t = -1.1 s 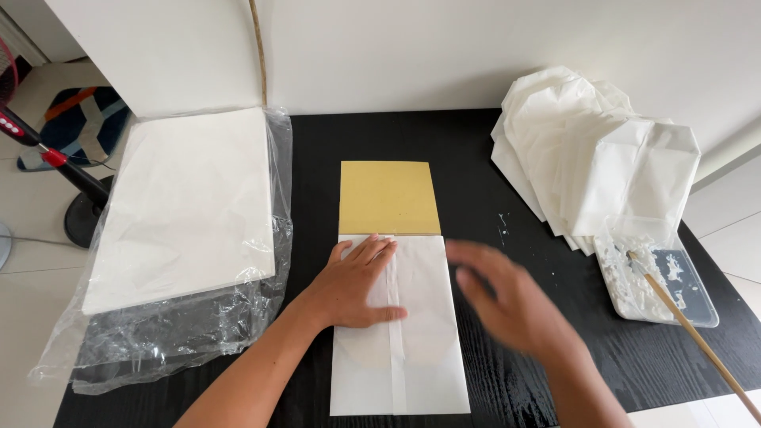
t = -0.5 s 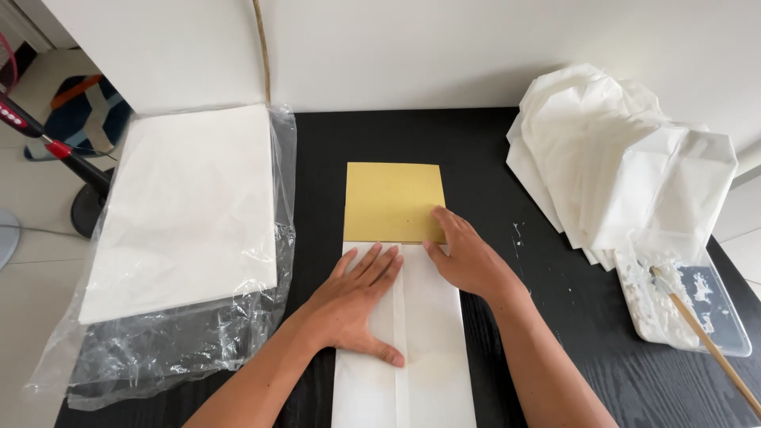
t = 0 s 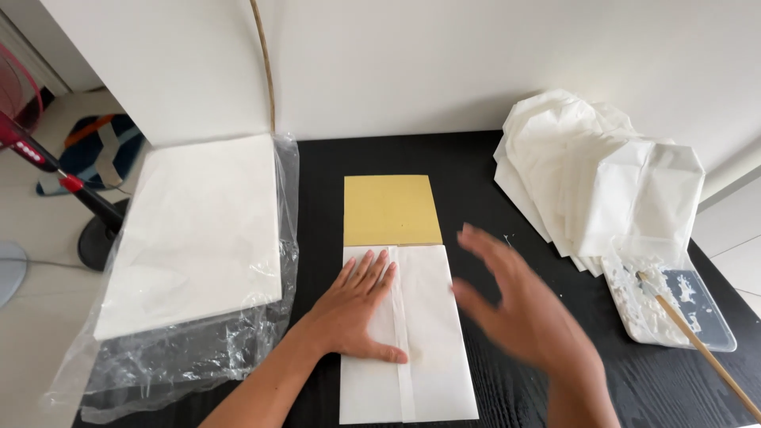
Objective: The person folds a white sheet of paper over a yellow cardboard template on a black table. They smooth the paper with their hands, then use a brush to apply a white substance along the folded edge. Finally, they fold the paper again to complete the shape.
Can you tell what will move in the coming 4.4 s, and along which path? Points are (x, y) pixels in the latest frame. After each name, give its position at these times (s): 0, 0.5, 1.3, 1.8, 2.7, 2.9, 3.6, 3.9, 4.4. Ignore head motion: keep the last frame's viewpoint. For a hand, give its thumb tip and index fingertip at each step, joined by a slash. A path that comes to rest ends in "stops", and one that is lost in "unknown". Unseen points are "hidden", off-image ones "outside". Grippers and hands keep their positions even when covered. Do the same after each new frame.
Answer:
white folded paper sleeve: (404, 331) (403, 327) (407, 325) (405, 324) (395, 296) (392, 293) (391, 288) stops
left hand: (406, 362)/(396, 264) (401, 298)/(380, 244) (390, 282)/(368, 240) (392, 284)/(373, 245) (392, 323)/(392, 314) (390, 304)/(392, 302) (388, 270)/(382, 276) (387, 258)/(378, 267) (369, 308)/(365, 302)
right hand: (449, 295)/(454, 241) (422, 417)/(435, 348) (469, 392)/(454, 365) (468, 395)/(444, 344) (434, 314)/(430, 294) (417, 322)/(417, 297) (412, 279)/(415, 289) (409, 273)/(413, 279) (413, 312)/(419, 300)

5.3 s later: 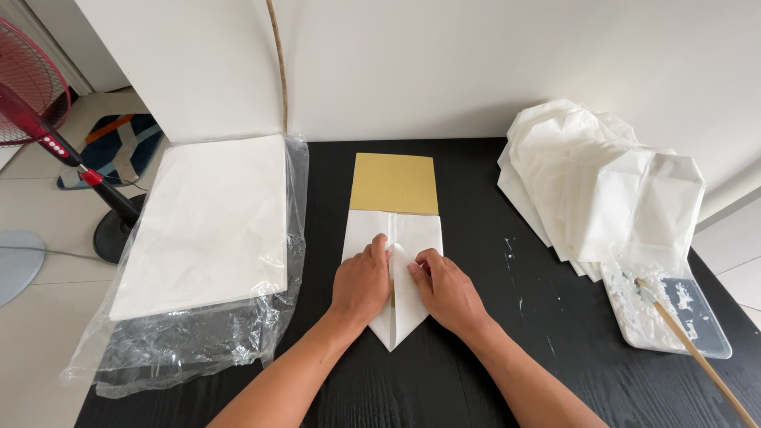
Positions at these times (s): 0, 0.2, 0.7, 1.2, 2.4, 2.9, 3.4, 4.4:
white folded paper sleeve: (395, 276) (398, 270) (397, 268) (401, 269) (408, 273) (409, 278) stops
left hand: (386, 254)/(382, 245) (385, 249)/(378, 235) (388, 295)/(387, 268) (408, 320)/(394, 266) (420, 330)/(428, 296) (423, 331)/(428, 302) (432, 353)/(428, 300) (404, 284)/(390, 240)
right hand: (411, 267)/(419, 268) (411, 263)/(423, 263) (411, 261)/(423, 261) (417, 254)/(434, 258) (416, 251)/(442, 264) (409, 251)/(443, 266) (409, 250)/(443, 268) (422, 281)/(439, 277)

